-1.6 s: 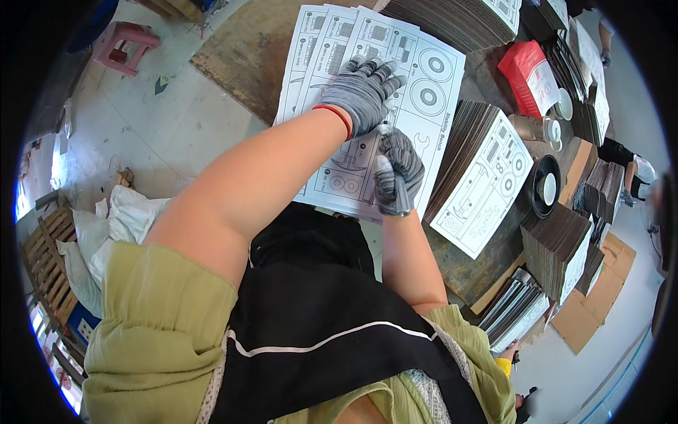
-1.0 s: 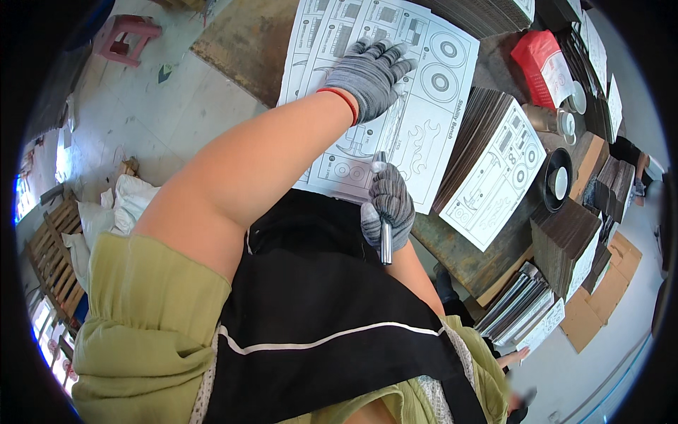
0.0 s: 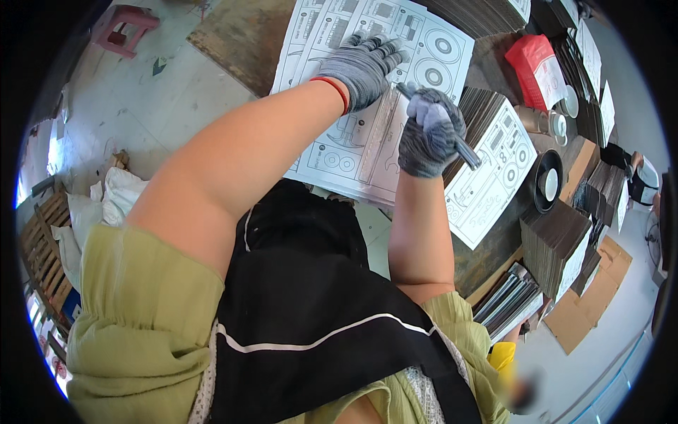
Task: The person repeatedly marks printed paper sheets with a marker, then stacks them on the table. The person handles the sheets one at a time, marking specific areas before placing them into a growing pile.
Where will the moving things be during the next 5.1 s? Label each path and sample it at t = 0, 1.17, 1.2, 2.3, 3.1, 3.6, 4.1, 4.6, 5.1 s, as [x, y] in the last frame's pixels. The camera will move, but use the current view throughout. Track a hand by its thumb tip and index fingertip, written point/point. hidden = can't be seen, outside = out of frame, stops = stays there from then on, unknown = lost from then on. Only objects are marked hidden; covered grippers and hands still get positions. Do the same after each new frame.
metal rod tool: [440, 126] [495, 262] [498, 257] [446, 260] [517, 289] [503, 255] [502, 208] [445, 261] [521, 293]
printed tool-diagram sheet: [490, 175] [490, 175] [490, 175] [490, 175] [528, 185] [357, 80] stops
left hand: [385, 71]/[401, 51] [424, 94]/[442, 73] [435, 134]/[458, 110] [441, 213]/[457, 189] [481, 226]/[513, 211] [423, 231]/[450, 210] [440, 237]/[462, 200] [434, 216]/[458, 190] [456, 224]/[452, 200]
right hand: [436, 104]/[427, 121] [500, 254]/[489, 260] [503, 249]/[492, 255] [439, 253]/[440, 251] [523, 282]/[518, 270] [509, 247]/[496, 232] [504, 192]/[501, 187] [437, 257]/[437, 255] [525, 289]/[525, 280]

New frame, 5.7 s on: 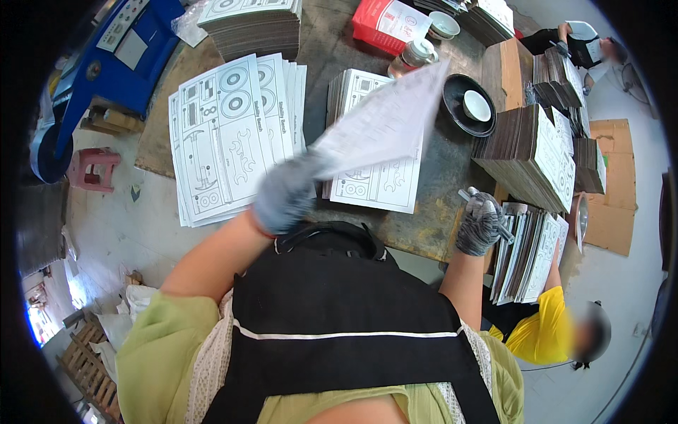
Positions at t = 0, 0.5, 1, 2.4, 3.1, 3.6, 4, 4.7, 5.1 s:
metal rod tool: [486, 215] [428, 179] [413, 173] [429, 221] [425, 201] [401, 137] [375, 205] [501, 207] [457, 149]
printed tool-diagram sheet: [383, 122] [224, 139] [224, 139] [224, 139] hidden hidden hidden hidden hidden
printed tool-diagram sheet: [376, 180] [376, 180] [376, 180] [375, 134] [225, 141] [225, 143] [225, 143] [225, 143] hidden
printed tool-diagram sheet: hidden hidden hidden hidden [375, 131] [375, 131] [375, 131] [386, 105] [213, 152]
left hand: [314, 183]/[332, 164] [272, 211]/[279, 185] [377, 205]/[378, 162] [334, 171]/[325, 158] [202, 196]/[182, 175] [367, 204]/[360, 162] [359, 196]/[355, 159] [367, 169]/[371, 146] [236, 230]/[234, 206]
right hand: [487, 203]/[479, 212] [422, 169]/[419, 182] [406, 168]/[401, 171] [421, 209]/[415, 215] [422, 194]/[412, 199] [395, 131]/[389, 129] [364, 200]/[362, 185] [506, 205]/[497, 208] [466, 131]/[464, 148]

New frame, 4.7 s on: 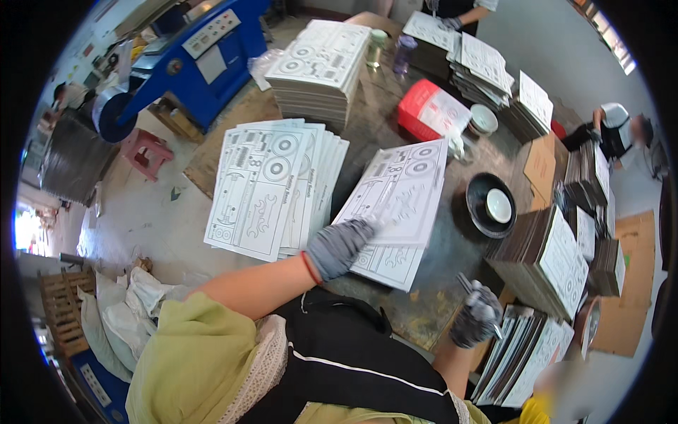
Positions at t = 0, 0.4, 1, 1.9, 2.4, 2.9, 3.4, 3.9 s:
metal rod tool: [480, 305] [455, 245] [459, 279] [460, 297] [460, 297] hidden hidden hidden
printed tool-diagram sheet: [397, 194] [245, 193] [254, 186] stops
thick stack of printed sheets: [321, 58] [321, 58] [314, 56] [359, 78] [407, 222] [399, 224] [422, 227] [402, 222]
left hand: [362, 248]/[372, 228] [243, 263]/[247, 243] [285, 73]/[292, 83] [300, 113]/[315, 90] [383, 301]/[365, 266] [333, 143]/[334, 147] [359, 182]/[376, 204] [383, 301]/[382, 289]
right hand: [485, 304]/[476, 306] [466, 229]/[462, 245] [361, 83]/[355, 99] [440, 160]/[426, 156] [466, 269]/[451, 263] [457, 285]/[439, 283] [476, 262]/[464, 259] [447, 144]/[444, 149]

